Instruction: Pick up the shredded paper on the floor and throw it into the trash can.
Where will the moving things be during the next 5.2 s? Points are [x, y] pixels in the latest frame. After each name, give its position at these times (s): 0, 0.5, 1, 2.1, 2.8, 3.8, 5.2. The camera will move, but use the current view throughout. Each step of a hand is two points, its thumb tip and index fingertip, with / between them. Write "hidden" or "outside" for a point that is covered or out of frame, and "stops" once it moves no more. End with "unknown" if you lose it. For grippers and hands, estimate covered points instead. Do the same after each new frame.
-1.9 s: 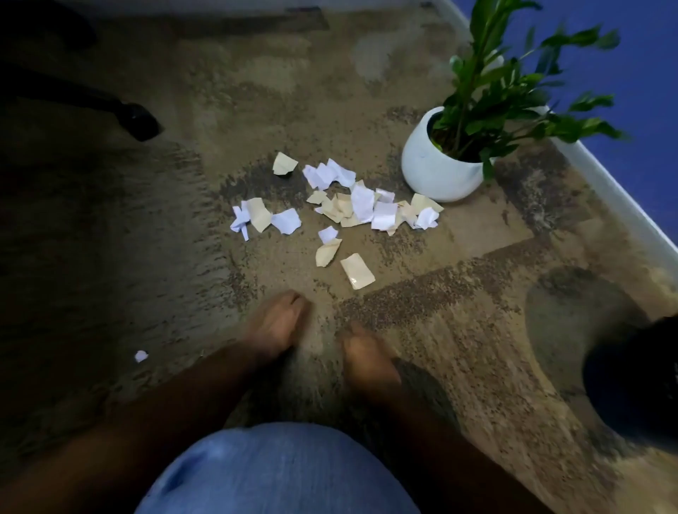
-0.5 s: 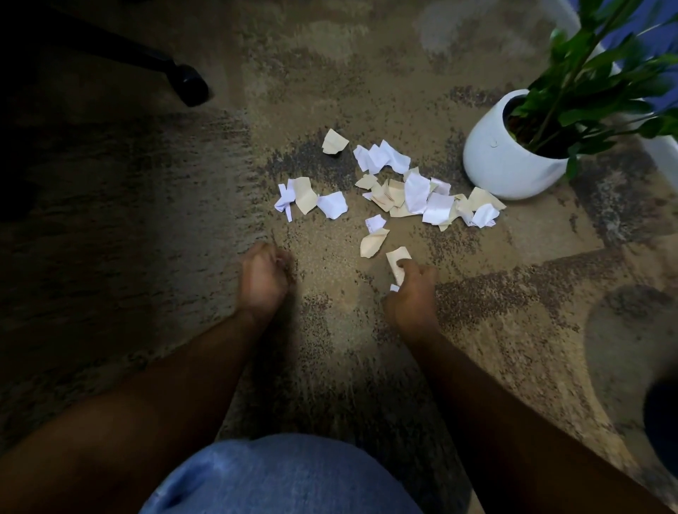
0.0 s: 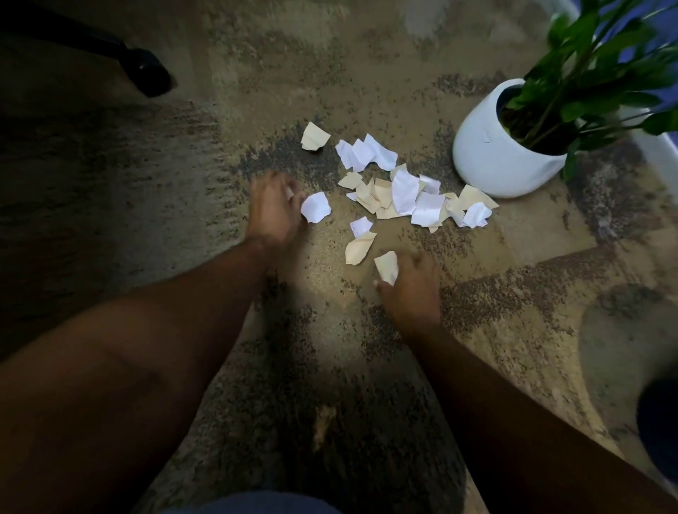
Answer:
small bunch of white and beige paper scraps: [309, 206] [319, 205] [322, 208] [308, 236] [334, 226] outside hidden
small bunch of white and beige paper scraps: [387, 267] [379, 260] [354, 249] [449, 244] [473, 228] outside hidden
left hand: [300, 191]/[296, 192] [325, 208]/[305, 179] [315, 205]/[322, 203] [297, 217]/[294, 228] [337, 227]/[326, 228] outside [424, 206]/[436, 187]
right hand: [376, 278]/[399, 249] [378, 270]/[385, 249] [345, 264]/[350, 222] [437, 240]/[444, 249] [464, 228]/[469, 238] outside [510, 229]/[519, 207]

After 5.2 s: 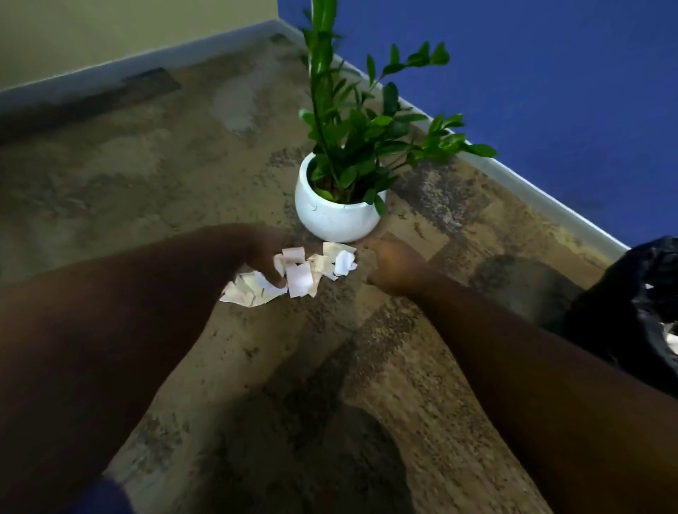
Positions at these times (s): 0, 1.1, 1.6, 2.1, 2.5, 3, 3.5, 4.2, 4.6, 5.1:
large bunch of white and beige paper scraps: [297, 276] [291, 280] [327, 274] [464, 260] [671, 258] outside outside stops
few white and beige paper scraps: [179, 261] [179, 261] [179, 261] [179, 261] [179, 261] [179, 261] [179, 261] [179, 261] [179, 261] [205, 270]
left hand: [283, 289]/[288, 267] [289, 289]/[300, 255] [329, 282]/[323, 271] [447, 262]/[447, 254] [647, 251]/[638, 243] outside [647, 275]/[656, 252] [286, 268]/[298, 250] [242, 287]/[212, 237] [236, 307]/[225, 256]
right hand: [363, 274]/[364, 250] [300, 288]/[301, 259] [338, 276]/[340, 275] [473, 264]/[473, 257] [661, 258]/[656, 250] outside [677, 266]/[663, 253] [359, 286]/[356, 268] [301, 296]/[331, 267] [307, 345]/[311, 298]

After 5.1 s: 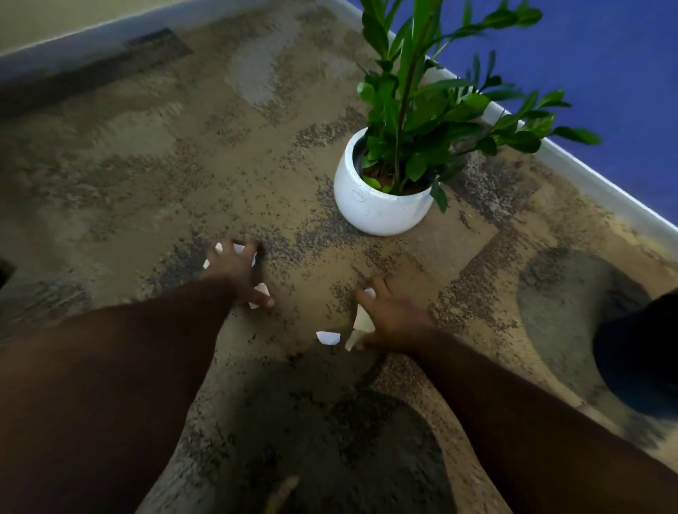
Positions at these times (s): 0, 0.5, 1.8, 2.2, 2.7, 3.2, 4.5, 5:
few white and beige paper scraps: [237, 265] [270, 270] [325, 279] [346, 274] [345, 269] [410, 259] outside hidden
few white and beige paper scraps: [361, 322] [326, 332] [348, 337] [363, 327] [357, 328] [417, 290] outside hidden
left hand: [276, 307]/[259, 249] [266, 281]/[266, 268] [334, 278]/[321, 273] [351, 279]/[341, 270] [348, 275]/[340, 269] [421, 267]/[409, 264] outside outside
right hand: [355, 348]/[354, 296] [338, 335]/[332, 328] [355, 339]/[344, 321] [362, 332]/[359, 313] [368, 328]/[358, 315] [424, 293]/[425, 288] outside outside

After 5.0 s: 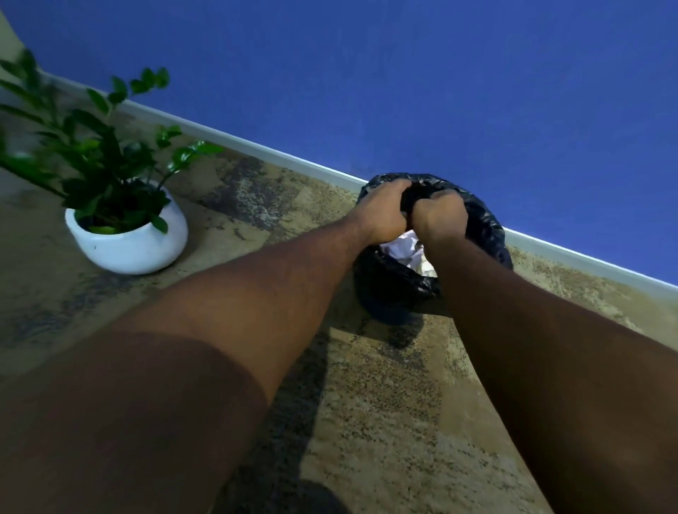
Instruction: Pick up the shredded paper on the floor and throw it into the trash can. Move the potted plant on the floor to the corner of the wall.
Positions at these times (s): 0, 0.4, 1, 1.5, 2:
green plant in white pot: [120, 199] [120, 199] [120, 199] [120, 203] [131, 217]
left hand: [402, 212]/[410, 189] [298, 190]/[298, 197] [79, 253]/[81, 258] [73, 220]/[78, 231] [96, 224]/[88, 233]
right hand: [420, 209]/[420, 204] [312, 166]/[317, 155] [165, 240]/[181, 241] [135, 223]/[154, 212] [147, 214]/[167, 218]

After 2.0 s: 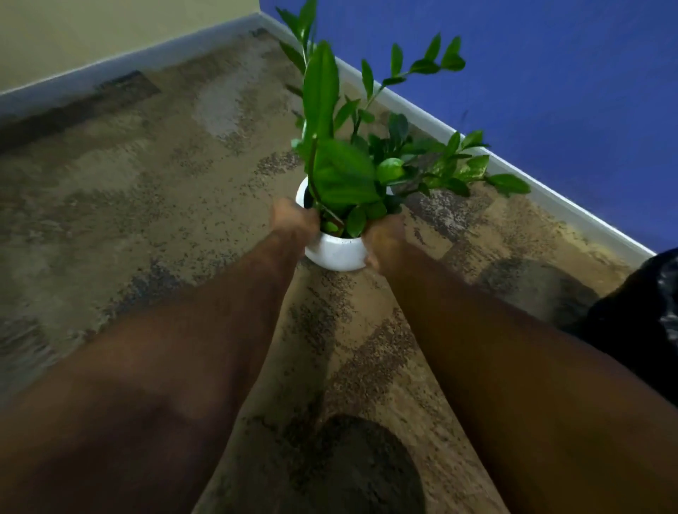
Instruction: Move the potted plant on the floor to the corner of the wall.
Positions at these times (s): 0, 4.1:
green plant in white pot: [344, 199] outside
left hand: [319, 202]/[304, 207] outside
right hand: [367, 205]/[375, 209] outside

